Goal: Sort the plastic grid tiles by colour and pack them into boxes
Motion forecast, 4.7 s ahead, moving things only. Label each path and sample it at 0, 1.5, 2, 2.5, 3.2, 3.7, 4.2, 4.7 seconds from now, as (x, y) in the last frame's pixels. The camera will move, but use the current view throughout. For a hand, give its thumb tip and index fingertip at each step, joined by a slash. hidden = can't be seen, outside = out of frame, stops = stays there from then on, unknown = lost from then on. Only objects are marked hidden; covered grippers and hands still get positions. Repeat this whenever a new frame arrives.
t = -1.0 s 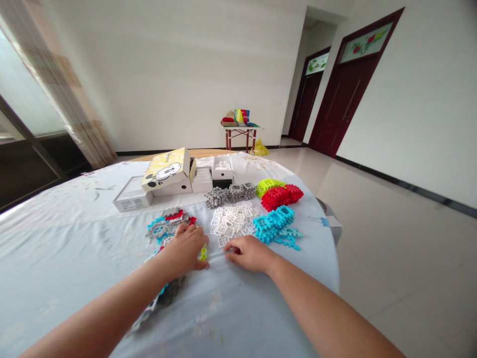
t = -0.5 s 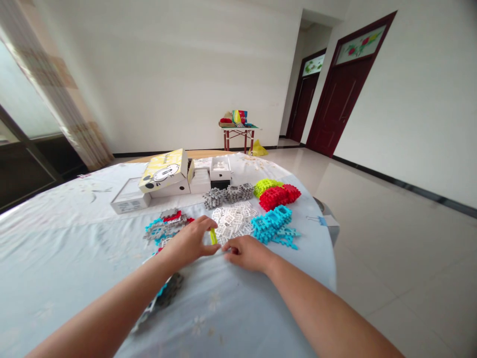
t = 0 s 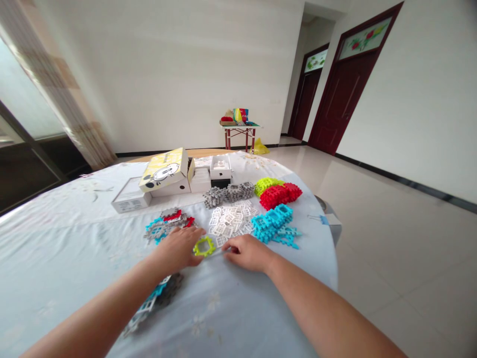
lime green grid tile: (204, 247) (287, 172) hidden hidden hidden hidden hidden hidden
grey grid tile: hidden hidden hidden hidden (188, 229) (234, 190) (241, 188) hidden
right hand: (227, 257)/(222, 252) (285, 175)/(294, 171) (284, 174)/(289, 176) unknown

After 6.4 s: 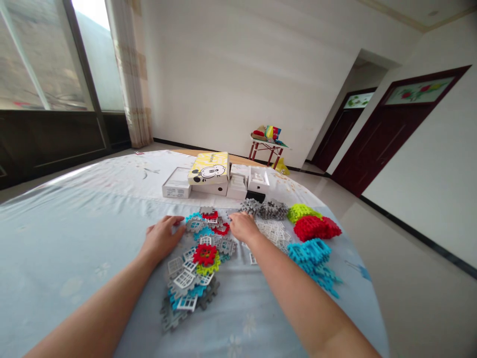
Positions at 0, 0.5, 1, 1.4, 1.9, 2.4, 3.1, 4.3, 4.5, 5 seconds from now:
grey grid tile: (207, 210) (207, 210) (196, 217) (197, 216) (229, 211) stops
red grid tile: (221, 229) (221, 229) (221, 229) (221, 229) (221, 229) (218, 234) (221, 242) (308, 216) (311, 218) hidden
right hand: (232, 223)/(227, 222) (208, 224)/(206, 214) (200, 223)/(199, 216) (195, 222)/(195, 215) (230, 214)/(229, 213) (218, 236)/(217, 229) (226, 247)/(221, 244) (306, 217)/(311, 210) (308, 216)/(314, 209) (247, 234)/(244, 225)

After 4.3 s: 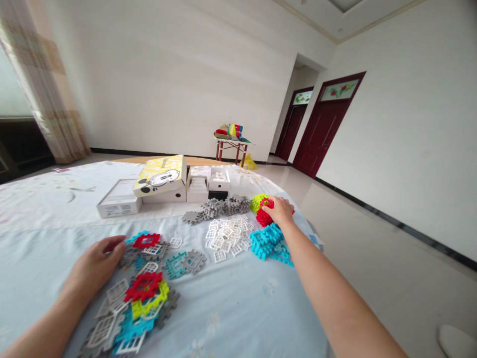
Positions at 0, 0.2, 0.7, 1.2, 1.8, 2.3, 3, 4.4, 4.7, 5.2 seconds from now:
grey tile with window insert: (194, 262) (194, 262) (194, 262) (201, 270) (199, 252) (195, 218) stops
red grid tile: (146, 241) (146, 241) (146, 241) (146, 241) (146, 241) (146, 241) (147, 244) (273, 202) (271, 207) hidden
right hand: (264, 207)/(268, 199) (266, 205)/(271, 197) (207, 237)/(204, 229) (196, 271)/(192, 259) (193, 266)/(189, 248) (194, 229)/(189, 214) (142, 253)/(142, 245) (279, 196)/(278, 198) (274, 196)/(273, 194) (189, 233)/(185, 230)

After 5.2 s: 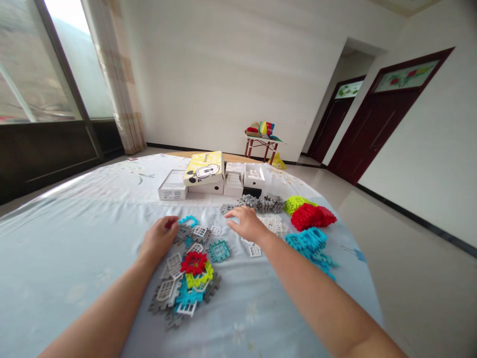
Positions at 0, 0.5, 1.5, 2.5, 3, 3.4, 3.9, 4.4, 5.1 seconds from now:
grey grid tile: (200, 234) (203, 234) (228, 212) (230, 209) (230, 209) (230, 209) (230, 209) hidden hidden
white arched window insert: (216, 230) (216, 230) (216, 230) (215, 229) (248, 217) hidden hidden hidden hidden
white window insert: (200, 231) (200, 231) (200, 231) (200, 231) (200, 231) (200, 231) (202, 230) (239, 210) hidden
blue tile with window insert: (219, 251) (219, 251) (219, 251) (219, 251) (219, 251) (219, 251) (219, 251) (219, 251) (225, 241)
left hand: (178, 223)/(178, 220) (179, 223)/(180, 221) (179, 224)/(180, 221) (178, 224)/(180, 221) (179, 224)/(180, 220) (195, 228)/(196, 225) (201, 233)/(201, 232) (236, 212)/(233, 212) (230, 250)/(223, 235)
right hand: (228, 222)/(225, 219) (207, 241)/(205, 239) (232, 213)/(228, 209) (213, 234)/(215, 227) (251, 216)/(248, 214) (247, 244)/(243, 243) (241, 271)/(236, 270) (244, 264)/(238, 266) (244, 265)/(238, 264)

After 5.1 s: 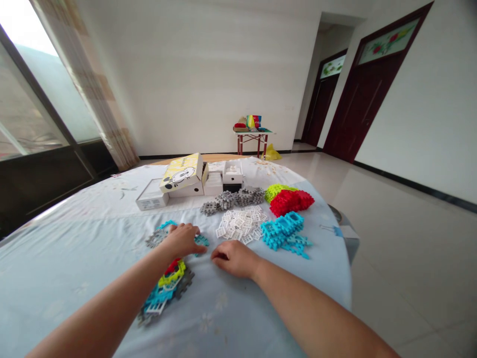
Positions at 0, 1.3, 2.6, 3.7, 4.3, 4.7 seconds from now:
blue tile with window insert: (200, 241) (274, 221) hidden hidden hidden hidden
left hand: (204, 249)/(200, 236) (280, 230)/(270, 212) (156, 228)/(156, 227) stops
right hand: (215, 261)/(211, 261) (215, 260)/(209, 244) (261, 229)/(259, 224) (274, 234)/(270, 228) (257, 228)/(265, 220) (256, 225)/(258, 214)

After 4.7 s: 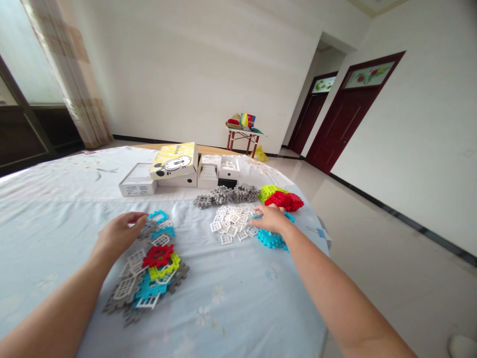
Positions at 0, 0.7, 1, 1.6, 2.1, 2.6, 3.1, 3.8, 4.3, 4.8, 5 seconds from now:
grey grid tile: hidden hidden hidden (143, 229) (143, 229) (143, 229) (143, 229) (143, 229) (143, 228) (158, 207) (181, 214)
left hand: (147, 218)/(146, 218) (147, 218)/(146, 217) (146, 217)/(145, 218) (234, 209)/(237, 207) (260, 224)/(265, 219) (257, 222)/(261, 216) (155, 201)/(157, 199) unknown
right hand: (252, 222)/(254, 211) (257, 211)/(258, 200) (271, 231)/(273, 216) (275, 243)/(274, 221) (277, 245)/(274, 220) (272, 233)/(272, 209) (285, 258)/(286, 233) (262, 224)/(264, 211) (221, 243)/(218, 235) (219, 249)/(215, 241) (221, 249)/(217, 241)

